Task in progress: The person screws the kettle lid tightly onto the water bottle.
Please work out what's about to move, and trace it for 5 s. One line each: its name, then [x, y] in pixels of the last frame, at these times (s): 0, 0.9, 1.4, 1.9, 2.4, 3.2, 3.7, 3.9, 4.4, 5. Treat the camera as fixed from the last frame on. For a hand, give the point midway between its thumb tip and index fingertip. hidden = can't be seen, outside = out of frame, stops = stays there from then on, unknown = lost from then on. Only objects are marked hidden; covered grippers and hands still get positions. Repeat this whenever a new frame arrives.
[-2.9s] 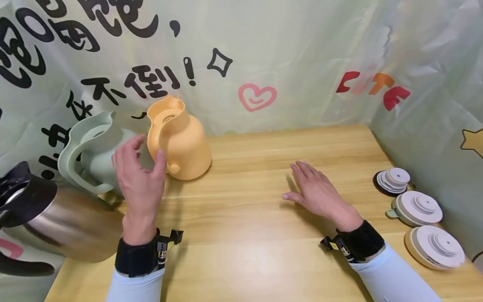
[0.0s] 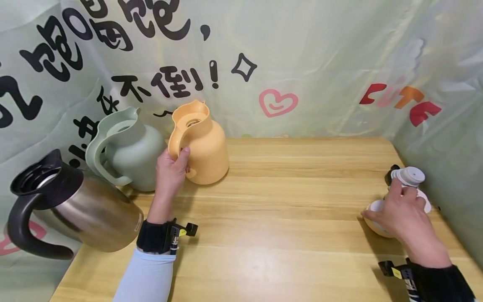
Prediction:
orange thermos jug: [202, 147] [204, 149] [204, 150] [205, 150] [219, 155] [250, 163] stops
orange and white lid: [380, 218] [355, 195] [358, 193] [347, 187] [339, 186] [324, 169] [305, 130] [286, 104] [243, 122] [237, 129]
left hand: [190, 151] [189, 154] [190, 155] [192, 156] [205, 161] [235, 170] stops
right hand: [389, 200] [358, 183] [368, 193] [353, 194] [348, 189] [337, 169] [319, 127] [299, 103] [250, 117] [247, 125]

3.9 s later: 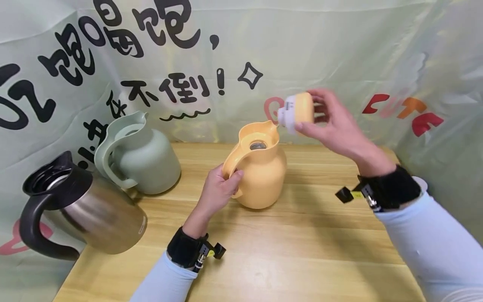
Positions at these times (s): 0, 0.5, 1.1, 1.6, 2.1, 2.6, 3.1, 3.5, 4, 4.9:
orange and white lid: [297, 112] [258, 127] [254, 133] [254, 133] [254, 131] [254, 132] stops
right hand: [305, 110] [256, 123] [253, 131] [253, 131] [256, 128] [254, 127] [257, 127] [258, 130] [257, 127] [262, 128]

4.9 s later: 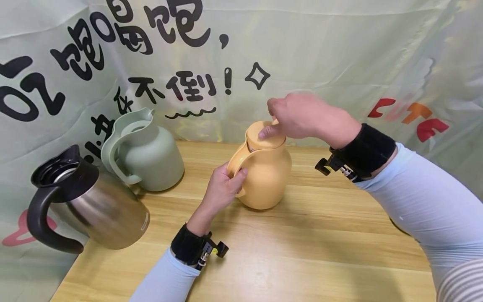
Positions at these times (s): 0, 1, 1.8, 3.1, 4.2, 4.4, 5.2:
orange thermos jug: [265, 171] [265, 171] [265, 171] [264, 170] [265, 171] [266, 170] [275, 166]
orange and white lid: [264, 134] [262, 135] [264, 136] [260, 134] [260, 134] [262, 134] [280, 132]
left hand: [249, 174] [249, 175] [249, 174] [250, 170] [251, 170] [254, 173] [285, 201]
right hand: [269, 128] [262, 134] [267, 138] [261, 135] [262, 134] [264, 135] [301, 135]

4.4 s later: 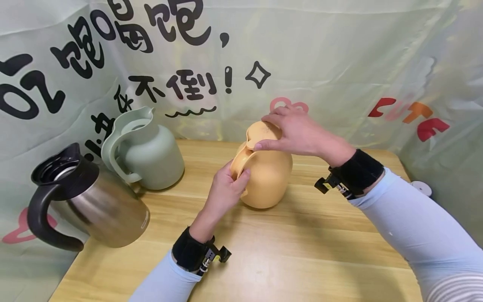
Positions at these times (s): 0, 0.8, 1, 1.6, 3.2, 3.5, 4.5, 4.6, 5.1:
orange thermos jug: [266, 169] [275, 166] [275, 166] [280, 167] hidden [379, 145] stops
orange and white lid: [263, 133] [280, 132] [282, 132] [288, 133] hidden [405, 112] stops
left hand: [254, 172] [285, 200] [283, 203] [286, 229] [279, 226] [265, 207] [238, 193] [226, 188] [155, 143]
right hand: [264, 134] [302, 135] [304, 149] [305, 169] unknown

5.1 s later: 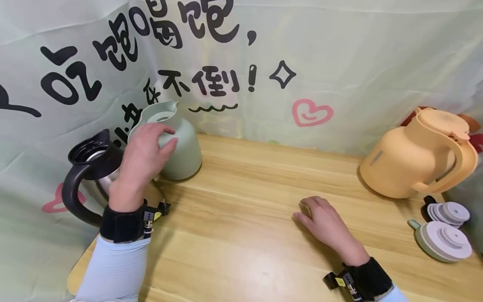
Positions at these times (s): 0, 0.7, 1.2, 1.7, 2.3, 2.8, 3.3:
green thermos jug: [175, 146] [175, 145] [179, 146] [182, 147] [190, 149] [226, 155] [247, 163]
left hand: [178, 135] [153, 120] [156, 121] [166, 133] [175, 147] [207, 148] [233, 156]
right hand: [304, 209] [303, 212] [302, 214] [302, 214] [303, 214] [309, 213] [324, 210]

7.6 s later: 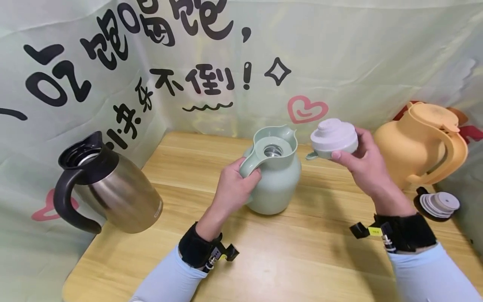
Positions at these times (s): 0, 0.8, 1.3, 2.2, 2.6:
green and white lid: [334, 139] [282, 130] [277, 139] stops
right hand: [344, 141] [283, 124] [276, 139] [275, 141] [274, 137]

